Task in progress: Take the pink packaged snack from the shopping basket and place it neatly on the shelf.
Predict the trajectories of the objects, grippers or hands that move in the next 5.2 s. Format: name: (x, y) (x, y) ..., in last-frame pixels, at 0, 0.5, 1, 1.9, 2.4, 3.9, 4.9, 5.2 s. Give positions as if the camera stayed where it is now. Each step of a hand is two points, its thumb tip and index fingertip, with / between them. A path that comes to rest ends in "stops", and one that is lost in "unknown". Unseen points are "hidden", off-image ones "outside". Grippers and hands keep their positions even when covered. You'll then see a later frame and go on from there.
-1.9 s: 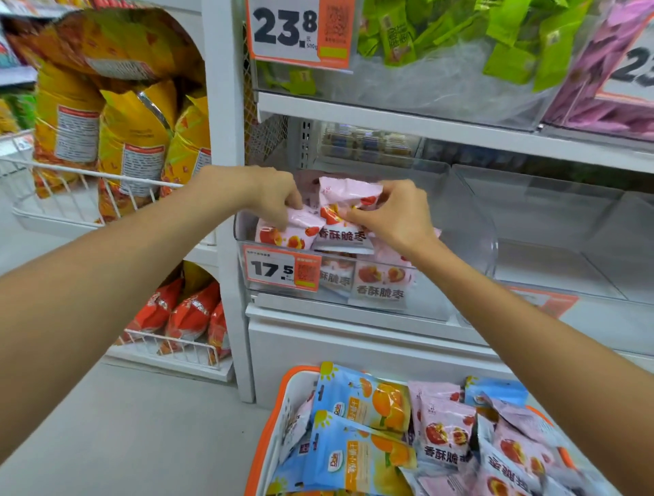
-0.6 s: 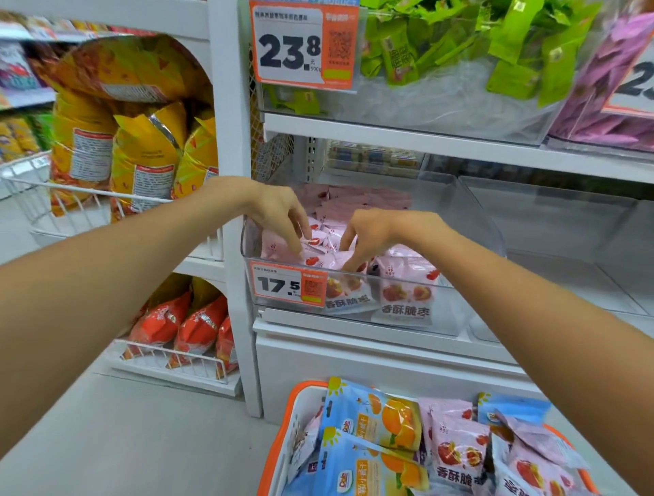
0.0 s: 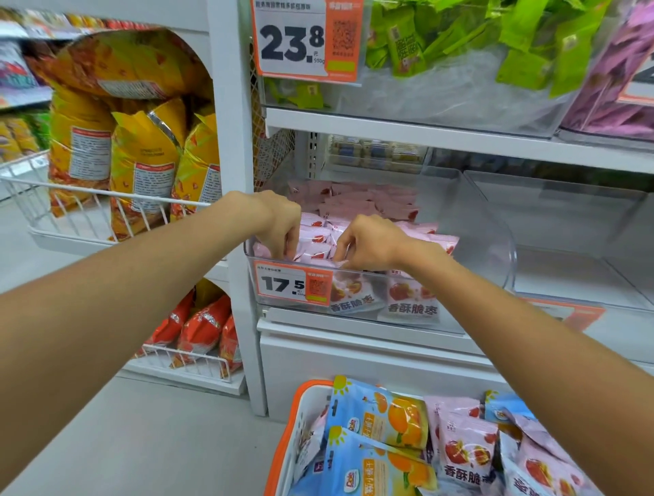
bunch of pink jujube snack packets: hidden hidden hidden outside outside (485, 454) (512, 461) (494, 474)
left hand: (282, 259)/(289, 259) (351, 268)/(350, 262) (349, 270)/(355, 266) (385, 449)/(389, 437) outside (421, 393)/(405, 371) (428, 411)/(447, 399) (423, 424)/(444, 415)
right hand: (336, 269)/(332, 263) (421, 276)/(417, 259) (412, 275)/(426, 271) (481, 479)/(474, 489) outside/(517, 474) (441, 421)/(436, 421) (507, 453)/(501, 367) (462, 460)/(462, 361)

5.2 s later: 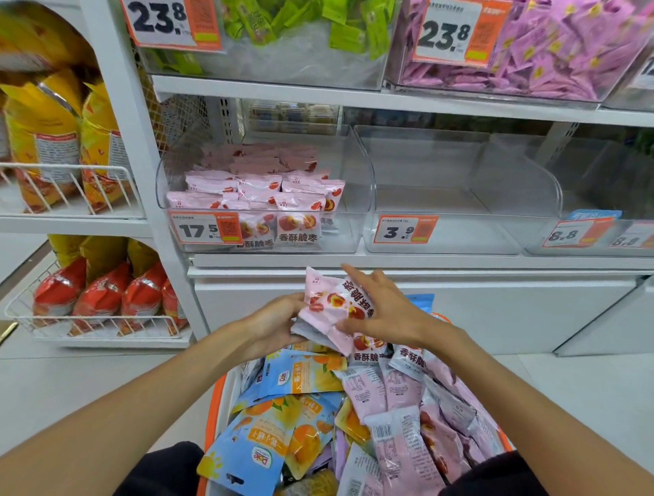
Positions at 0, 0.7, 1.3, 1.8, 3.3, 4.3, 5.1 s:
bunch of pink jujube snack packets: (333, 310) (332, 296) (292, 316) (287, 315) (313, 211) (341, 156) (328, 158)
pink jujube snack packet: (368, 350) (368, 350) (360, 335) (360, 287) (325, 244) (334, 183) (330, 185)
left hand: (315, 312)/(332, 305) (347, 319)/(338, 294) (304, 327)/(300, 328) (301, 321)/(298, 327) (324, 258)/(315, 199) (311, 145)/(303, 135) (318, 193)/(314, 184)
right hand: (335, 323)/(339, 264) (351, 273)/(355, 289) (368, 340)/(371, 316) (355, 274)/(347, 279) (335, 268)/(318, 177) (350, 181)/(357, 147) (339, 170)/(341, 137)

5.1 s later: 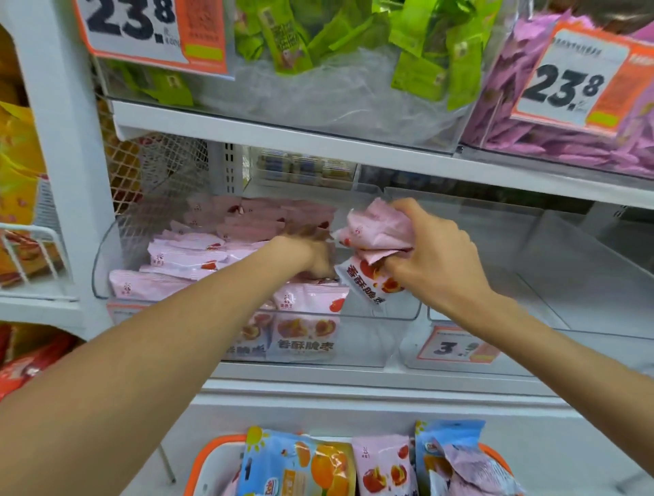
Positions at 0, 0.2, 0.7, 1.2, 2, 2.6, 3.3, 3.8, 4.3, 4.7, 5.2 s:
bunch of pink jujube snack packets: (373, 243) (361, 236) (362, 247) (365, 265) (354, 251) (360, 255) (356, 234) (358, 227) (344, 196) (346, 176) (345, 215)
pink jujube snack packet: (368, 278) (365, 260) (365, 261) (373, 285) (359, 268) stops
left hand: (339, 272)/(332, 256) (338, 271)/(335, 245) (350, 243)/(336, 248) (349, 248)/(336, 228) (360, 235)/(347, 235) (361, 240)/(353, 240) (347, 210)/(344, 212) (355, 200)/(358, 194) (337, 181)/(331, 189) (322, 184)/(328, 186) (322, 212)/(321, 201)
right hand: (379, 253)/(384, 207) (378, 229)/(374, 190) (361, 234)/(350, 206) (367, 266)/(379, 217) (365, 258)/(356, 231) (354, 225)/(361, 220) (361, 226)/(367, 219) (345, 216)/(363, 195) (352, 199)/(379, 186) (348, 183)/(368, 182) (363, 197)/(356, 195)

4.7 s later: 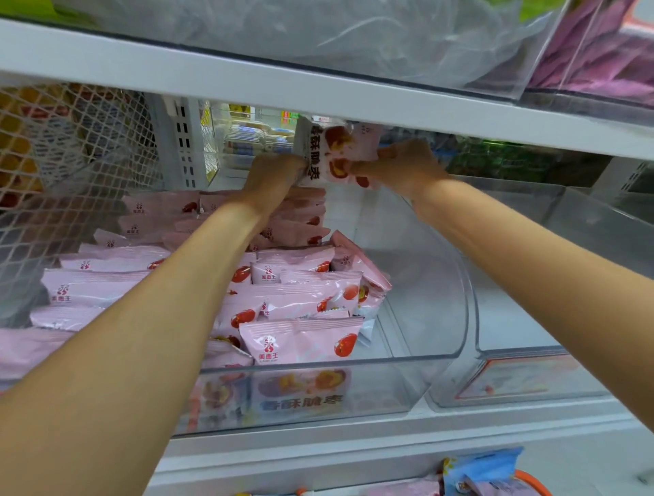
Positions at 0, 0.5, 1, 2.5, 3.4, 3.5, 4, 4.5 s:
bunch of pink jujube snack packets: (339, 153) (341, 207) (336, 217) (339, 219) (341, 207) stops
pink jujube snack packet: (366, 276) (366, 276) (366, 276) (366, 276) (351, 248) (351, 246) (345, 245) (346, 234)
left hand: (305, 167)/(314, 170) (307, 205)/(304, 192) (311, 204)/(332, 189) (330, 204)/(331, 202) (345, 240)/(337, 233) (342, 239)/(337, 234) (320, 223)/(304, 229) (325, 231)/(330, 215)
right hand: (340, 164)/(365, 163) (361, 182)/(351, 180) (348, 203)/(342, 198) (348, 199)/(345, 185) (347, 265)/(368, 232) (350, 258)/(371, 229) (352, 243)/(344, 213) (369, 276)/(348, 268)

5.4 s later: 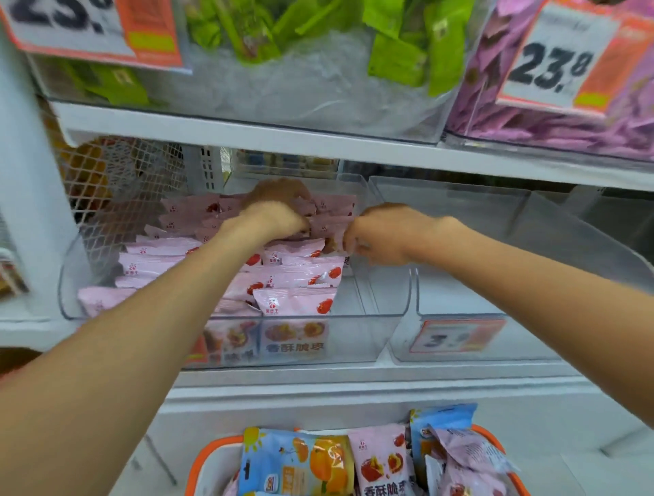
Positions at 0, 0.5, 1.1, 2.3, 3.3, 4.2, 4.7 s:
pink jujube snack packet: hidden hidden hidden outside outside outside (225, 483)
left hand: (309, 220)/(311, 194) (334, 342)/(345, 334) outside outside (282, 460)/outside outside outside/(231, 488)
right hand: (357, 243)/(347, 250) (420, 374)/(392, 380) outside outside outside outside/(276, 493) outside

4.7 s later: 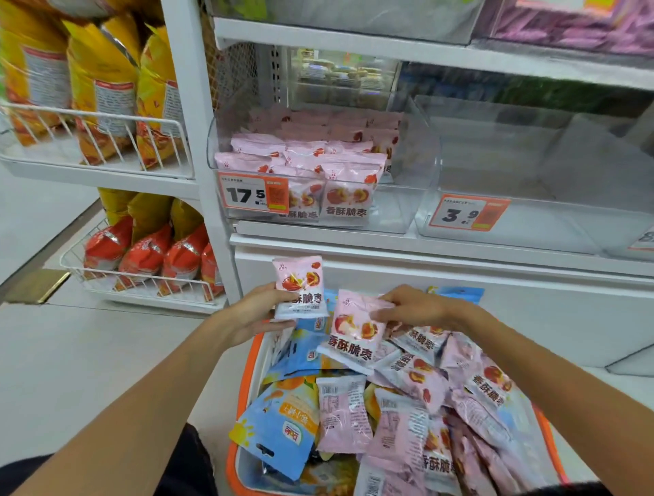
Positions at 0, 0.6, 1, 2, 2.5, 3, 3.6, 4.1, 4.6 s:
pink jujube snack packet: (299, 287) (331, 315) (314, 306) (325, 307) hidden hidden hidden hidden hidden
pink jujube snack packet: (355, 329) (369, 313) (344, 305) (338, 294) (358, 229) (398, 76) (380, 108) hidden hidden
pink jujube snack packet: (415, 376) (415, 376) (415, 376) (370, 314) (391, 252) (407, 108) (394, 130) (390, 142) (391, 147)
left hand: (299, 298)/(302, 294) (367, 301)/(358, 308) (343, 294)/(336, 304) (346, 298)/(355, 308) (393, 255)/(385, 252) (400, 146)/(400, 88) (390, 150)/(370, 103) (380, 121)/(373, 119) (377, 117)/(383, 119)
right hand: (370, 315)/(374, 328) (381, 294)/(383, 284) (396, 301)/(411, 331) (364, 316)/(364, 262) (384, 244)/(381, 244) (385, 127)/(416, 71) (392, 139)/(414, 83) (383, 160)/(394, 118) (390, 141)/(389, 124)

